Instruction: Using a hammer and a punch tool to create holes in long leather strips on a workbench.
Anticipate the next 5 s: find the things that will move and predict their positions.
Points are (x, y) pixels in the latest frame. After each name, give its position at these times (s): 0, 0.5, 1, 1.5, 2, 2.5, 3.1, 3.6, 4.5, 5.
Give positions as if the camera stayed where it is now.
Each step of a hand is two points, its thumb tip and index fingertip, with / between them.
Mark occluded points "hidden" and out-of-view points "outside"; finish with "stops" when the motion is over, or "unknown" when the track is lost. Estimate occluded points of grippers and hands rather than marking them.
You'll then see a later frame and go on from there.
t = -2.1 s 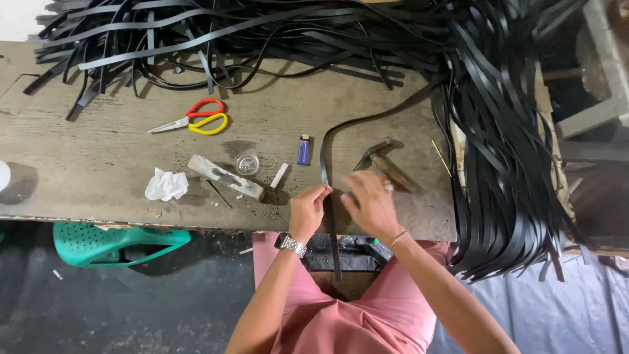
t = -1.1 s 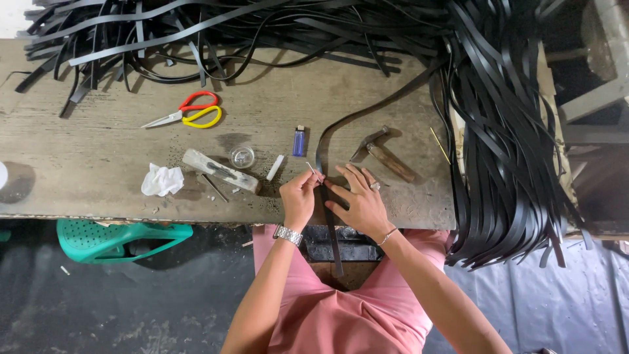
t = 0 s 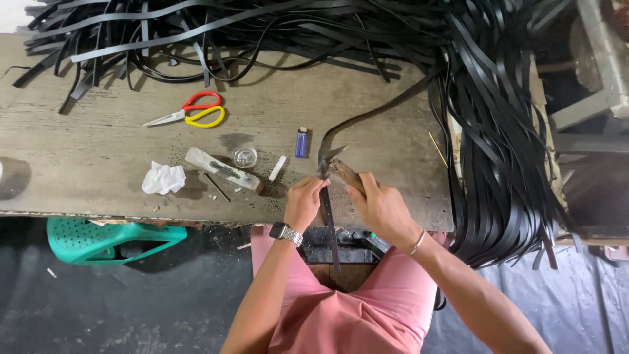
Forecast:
wooden-handled hammer: (345, 172) (360, 166) (388, 158) (388, 158) (388, 158) (383, 157) (345, 171) (355, 164) (383, 158) (383, 158)
thin metal punch tool: (326, 181) (326, 179) (323, 177) (311, 171) (317, 171) (323, 175) (326, 178) (325, 176) (304, 168) (315, 169)
long black leather strip: (354, 119) (358, 117) (356, 118) (355, 128) (357, 127) (357, 128) (355, 128) (357, 127) (355, 133) (357, 135)
left hand: (317, 183)/(329, 182) (319, 184)/(327, 183) (320, 182)/(327, 185) (311, 171)/(320, 173) (317, 172)/(323, 177) (319, 181)/(326, 183) (317, 184)/(327, 184) (317, 184)/(327, 182) (306, 171)/(312, 170) (316, 170)/(322, 175)
right hand: (349, 191)/(360, 183) (356, 184)/(367, 185) (332, 191)/(328, 170) (325, 204)/(328, 185) (325, 203)/(330, 186) (379, 174)/(394, 156) (350, 190)/(361, 183) (350, 181)/(362, 180) (321, 200)/(324, 182) (322, 203)/(326, 184)

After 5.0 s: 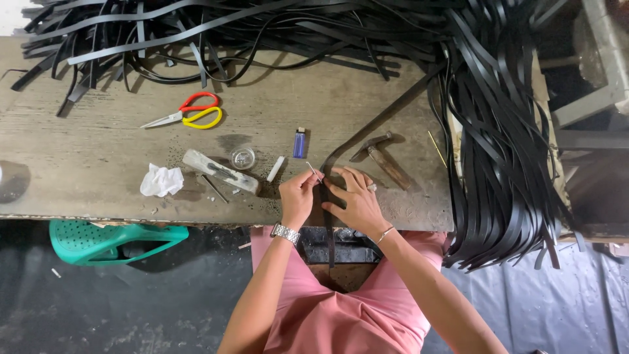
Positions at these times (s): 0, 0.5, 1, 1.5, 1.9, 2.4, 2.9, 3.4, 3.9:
wooden-handled hammer: (381, 159) (381, 159) (379, 158) (344, 175) (346, 170) (382, 162) (391, 168) stops
thin metal punch tool: (313, 171) (314, 171) (321, 175) (324, 176) (324, 176) (323, 173) (298, 164) (319, 193) (336, 218)
left hand: (315, 172)/(321, 177) (315, 172)/(321, 179) (315, 181)/(325, 183) (317, 182)/(325, 183) (316, 183)/(326, 183) (319, 181)/(326, 182) (303, 169)/(311, 168) (324, 203)/(325, 206) (340, 222)/(339, 228)
right hand: (322, 205)/(325, 186) (322, 205)/(326, 188) (372, 174)/(386, 155) (344, 193)/(358, 190) (346, 187)/(361, 192) (389, 177)/(394, 164) (322, 199)/(329, 177) (328, 200)/(330, 176) (356, 152)/(347, 154)

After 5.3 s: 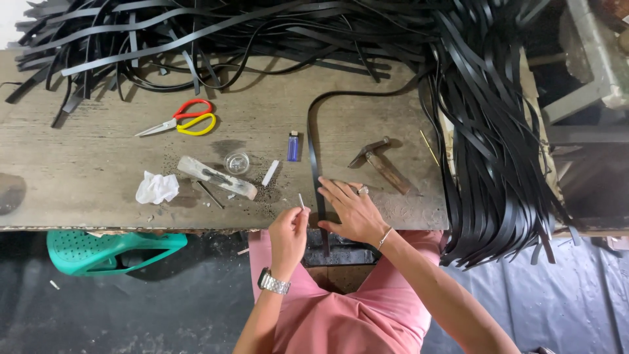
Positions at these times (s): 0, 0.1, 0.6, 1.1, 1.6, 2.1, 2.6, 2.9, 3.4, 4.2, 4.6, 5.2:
wooden-handled hammer: (380, 165) (380, 165) (380, 165) (380, 165) (380, 165) (380, 165) (377, 163) (362, 170) (342, 181) (375, 162) stops
thin metal punch tool: (303, 205) (300, 201) (307, 180) (309, 177) (311, 177) (316, 182) (319, 186) (320, 186) (320, 185) (303, 176) (314, 231) (295, 227)
left hand: (306, 213)/(308, 212) (303, 208)/(306, 204) (307, 183)/(310, 178) (311, 182)/(312, 180) (313, 183)/(315, 182) (316, 189)/(318, 191) (315, 189)/(320, 193) (315, 190)/(320, 192) (316, 190)/(321, 191) (308, 182)/(312, 188) (320, 237)/(320, 245) (300, 231)/(306, 232)
right hand: (318, 223)/(319, 189) (319, 220)/(317, 186) (315, 214)/(317, 179) (315, 214)/(316, 181) (315, 213)/(317, 181) (316, 215)/(320, 183) (379, 175)/(392, 168) (356, 185)/(370, 189) (334, 195)/(350, 196) (319, 205)/(323, 189) (319, 206)/(326, 181) (329, 272)/(328, 267)

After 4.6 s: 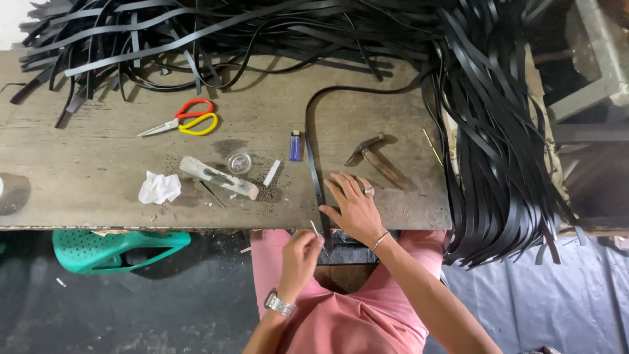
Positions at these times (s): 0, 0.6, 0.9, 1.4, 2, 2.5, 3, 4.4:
thin metal punch tool: (316, 232) (300, 228) (306, 231) (312, 224) (324, 229) (359, 192) stops
long black leather strip: (308, 110) (307, 115) (310, 116) (312, 119) (312, 119) (315, 122) (325, 130) (353, 134)
left hand: (323, 238)/(323, 246) (303, 232)/(309, 233) (309, 234)/(314, 237) (318, 229)/(325, 230) (332, 234)/(336, 230) (329, 245)/(322, 228) (346, 259)/(340, 245) (334, 256)/(329, 229)
right hand: (322, 206)/(328, 182) (332, 273)/(331, 268) (307, 245)/(308, 237) (339, 246)/(329, 245) (355, 234)/(346, 240) (366, 219)/(365, 218) (356, 226)/(343, 213) (386, 209)/(375, 178)

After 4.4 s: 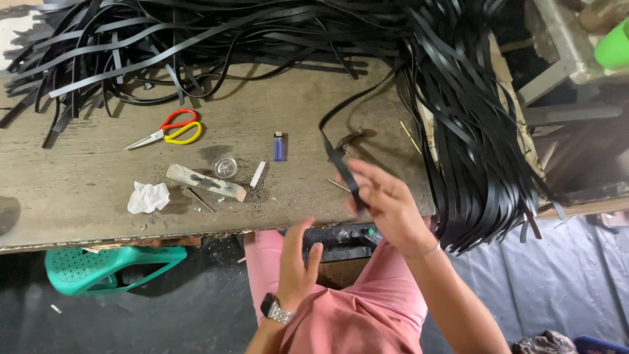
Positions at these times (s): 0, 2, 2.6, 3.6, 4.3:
long black leather strip: (323, 123) outside hidden hidden hidden
long black leather strip: hidden hidden hidden (464, 212) (390, 175)
left hand: (318, 244)/(314, 220) outside (398, 209)/(411, 217) (422, 206)/(433, 209) (338, 251)/(339, 258)
right hand: (360, 190)/(348, 164) outside (477, 215)/(476, 209) (471, 213)/(475, 208) (426, 122)/(415, 121)

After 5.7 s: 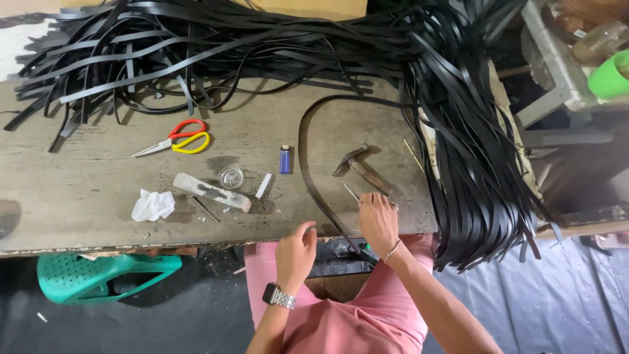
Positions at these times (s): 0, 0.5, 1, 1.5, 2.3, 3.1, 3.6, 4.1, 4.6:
wooden-handled hammer: (364, 171) (364, 171) (364, 171) (364, 171) (364, 171) (364, 171) (361, 169) (346, 197) (367, 186)
thin metal punch tool: (353, 194) (338, 215) (291, 223) (299, 209) (311, 190) (318, 194) (323, 198) stops
long black leather strip: (304, 133) (304, 133) (302, 131) (309, 125) stops
left hand: (316, 231)/(317, 227) (318, 237)/(317, 221) (292, 223)/(295, 218) (296, 208)/(295, 201) (308, 189)/(311, 180) (319, 196)/(323, 195) (323, 201)/(324, 204) stops
right hand: (361, 206)/(365, 205) (336, 217)/(334, 221) (320, 219)/(314, 217) (317, 220)/(316, 192) (320, 217)/(321, 192) (320, 217)/(321, 192) (365, 182)/(375, 175) (349, 216)/(360, 212) (362, 204)/(372, 200)

